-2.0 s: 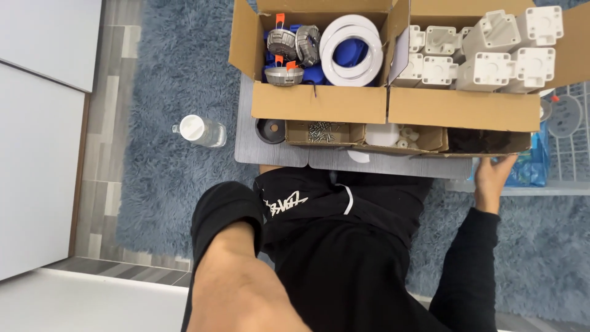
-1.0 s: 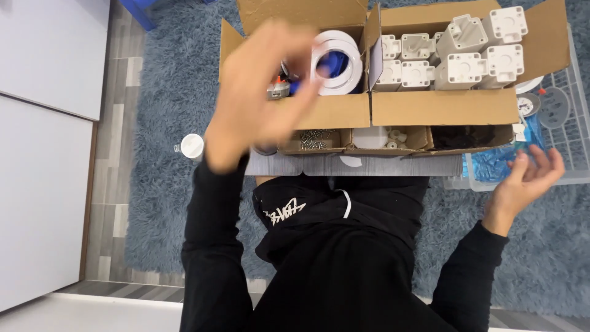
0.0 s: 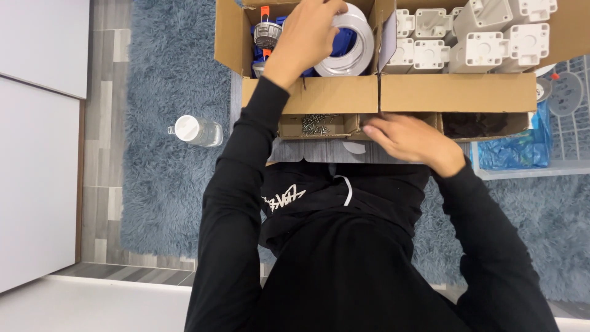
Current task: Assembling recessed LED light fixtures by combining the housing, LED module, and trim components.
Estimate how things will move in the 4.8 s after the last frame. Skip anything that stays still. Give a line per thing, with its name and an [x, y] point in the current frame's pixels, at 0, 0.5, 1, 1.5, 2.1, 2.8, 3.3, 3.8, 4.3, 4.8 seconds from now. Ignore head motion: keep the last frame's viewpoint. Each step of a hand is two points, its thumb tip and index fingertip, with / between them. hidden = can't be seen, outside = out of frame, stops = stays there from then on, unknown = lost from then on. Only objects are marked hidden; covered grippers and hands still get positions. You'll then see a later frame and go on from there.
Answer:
white trim ring: [344, 38] [344, 92] [345, 105] stops
frosted diffuser disc: hidden hidden hidden [393, 117] [378, 137] [348, 105] stops
gray LED housing with orange clips: [260, 68] [260, 68] [260, 68] [260, 68] [260, 68] [260, 68] [260, 68] [260, 68] [276, 68] [322, 110]
left hand: [331, 27]/[339, 12] [335, 105]/[338, 107] [339, 134]/[344, 136] [339, 140]/[348, 142] [380, 163]/[378, 139] [353, 125]/[349, 106] [351, 120]/[349, 108] [352, 120]/[350, 105] [282, 78]/[283, 51] [312, 117]/[303, 81]
right hand: [367, 131]/[369, 133] [366, 122]/[377, 141] [370, 121]/[381, 127] [404, 122]/[409, 111] [394, 138]/[402, 128] [378, 155]/[373, 150] [361, 166]/[356, 161] [347, 176]/[341, 171] [350, 174]/[346, 172] [375, 142]/[379, 120]

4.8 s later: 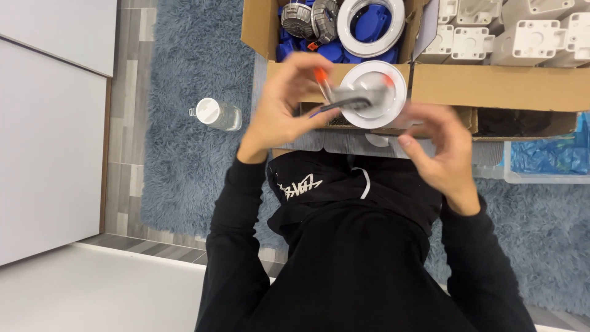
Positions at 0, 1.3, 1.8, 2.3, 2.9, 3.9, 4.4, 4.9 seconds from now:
white trim ring: [372, 94] [372, 94] [372, 94] [372, 94] [382, 95] [407, 144] [407, 147] [413, 161]
gray LED housing with orange clips: [355, 97] [373, 96] [372, 97] [375, 98] [380, 96] [386, 142] [390, 145] [397, 158]
left hand: [337, 106]/[332, 66] [359, 99]/[362, 82] [358, 100]/[359, 81] [384, 121]/[394, 78] [389, 115]/[394, 71] [392, 176]/[399, 109] [395, 174]/[402, 111] [392, 172]/[404, 132]
right hand: [401, 136]/[408, 112] [392, 96]/[388, 82] [391, 97]/[388, 84] [391, 96]/[391, 92] [395, 95]/[410, 76] [379, 194]/[418, 90] [381, 198]/[417, 102] [396, 197]/[422, 121]

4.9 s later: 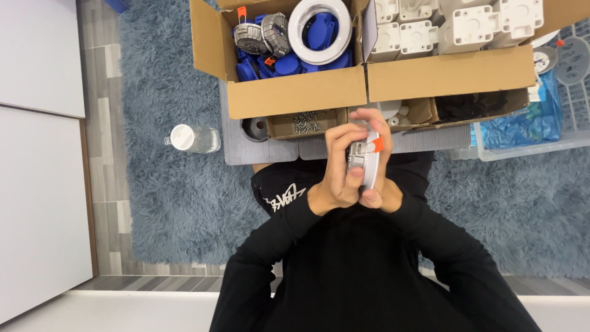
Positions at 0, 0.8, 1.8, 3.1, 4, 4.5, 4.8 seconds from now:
white trim ring: [372, 159] [380, 165] outside hidden hidden hidden hidden
white trim ring: [320, 30] [320, 30] [320, 30] [320, 30] [320, 31] [322, 30] [321, 77]
gray LED housing with orange clips: [360, 157] [370, 159] outside hidden hidden hidden hidden
left hand: [357, 171]/[363, 130] [373, 174]/[372, 130] [404, 228]/[414, 215] [382, 186]/[391, 169] [341, 59]/[321, 2] [342, 53]/outside [343, 109]/[302, 46]
right hand: [366, 195]/[378, 118] [393, 174]/[379, 116] outside [472, 104]/[472, 110] outside/[586, 106] [387, 144]/[382, 125] [363, 126]/[374, 127]

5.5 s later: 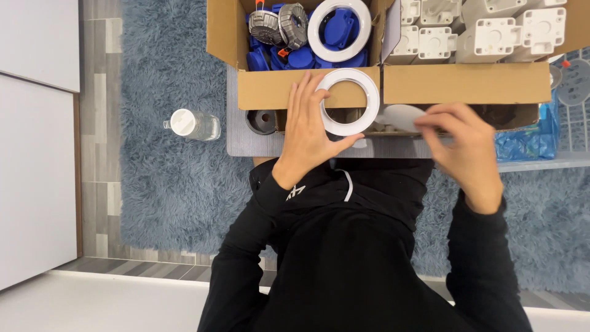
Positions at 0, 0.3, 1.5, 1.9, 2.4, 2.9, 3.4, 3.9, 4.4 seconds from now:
frosted diffuser disc: [405, 118] [415, 112] [350, 100] [349, 99] [350, 100] [349, 99] [349, 99] [349, 99] hidden
gray LED housing with orange clips: [265, 26] [265, 26] [265, 26] [265, 26] [265, 26] [265, 26] [268, 26] [295, 53] [354, 98]
left hand: [363, 134]/[330, 95] [366, 135]/[333, 91] [356, 119]/[351, 99] [345, 110]/[351, 101] [348, 116]/[342, 98] [342, 96]/[336, 74] [266, 30]/[263, 14] [276, 66]/[286, 42] [353, 103]/[344, 71]
right hand: [419, 124]/[417, 121] [431, 118]/[442, 100] [384, 122]/[384, 108] [384, 124]/[383, 111] [367, 124]/[369, 110] [368, 128]/[371, 115] [381, 126]/[385, 115] [383, 114]/[390, 95] [373, 95]/[380, 73]

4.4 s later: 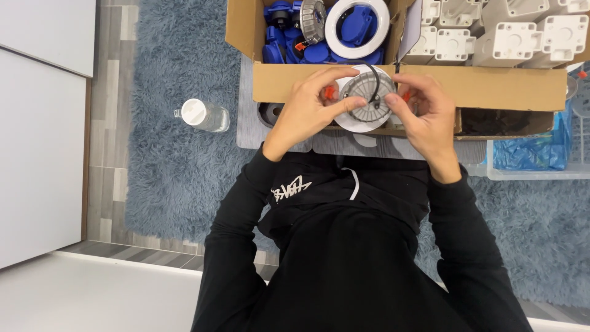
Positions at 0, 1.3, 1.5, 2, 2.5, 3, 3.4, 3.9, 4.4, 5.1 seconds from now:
white trim ring: [362, 99] [362, 99] [362, 99] [365, 97] [391, 121] [400, 146] [398, 153] [407, 176] outside hidden
frosted diffuser disc: hidden hidden hidden hidden hidden hidden hidden [405, 177] outside hidden
gray LED housing with orange clips: [368, 97] [362, 98] [362, 98] [366, 99] [377, 120] [383, 149] [383, 153] [394, 174] hidden hidden
gray LED housing with orange clips: [313, 19] [313, 19] [313, 19] [313, 19] [313, 19] [313, 19] [313, 19] [313, 19] [313, 19] [307, 32]
left hand: [367, 100]/[360, 69] [360, 98]/[351, 80] [365, 100]/[357, 75] [374, 117]/[381, 76] [385, 148]/[387, 89] [394, 184]/[396, 123] [391, 186]/[392, 127] [406, 203]/[421, 150] [334, 26]/outside [316, 42]/[308, 13]
right hand: [387, 94]/[396, 73] [380, 92]/[378, 81] [377, 94]/[377, 83] [380, 91]/[393, 83] [393, 163]/[417, 78] [386, 183]/[406, 102] [403, 183]/[400, 101] [402, 169]/[400, 142] outside [546, 90]/[558, 82]

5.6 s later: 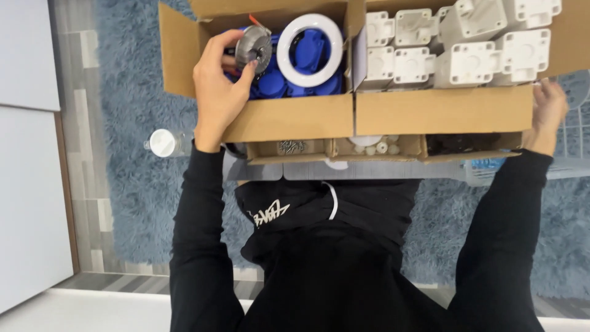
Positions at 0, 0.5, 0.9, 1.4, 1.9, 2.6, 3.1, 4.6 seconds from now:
white trim ring: [310, 50] [310, 50] [310, 50] [309, 28] [293, 104] [318, 123] stops
frosted diffuser disc: [365, 141] [365, 141] [365, 141] hidden hidden [385, 143] [318, 124] [318, 123]
gray LED housing with orange clips: [254, 50] [251, 45] [250, 57] [235, 64] stops
left hand: [252, 62]/[245, 34] [240, 66]/[250, 51] [248, 77]/[268, 51] [332, 60]/outside [319, 138]/[266, 72] [338, 153]/[299, 119] [329, 155]/[289, 115] [307, 128]/[282, 86]

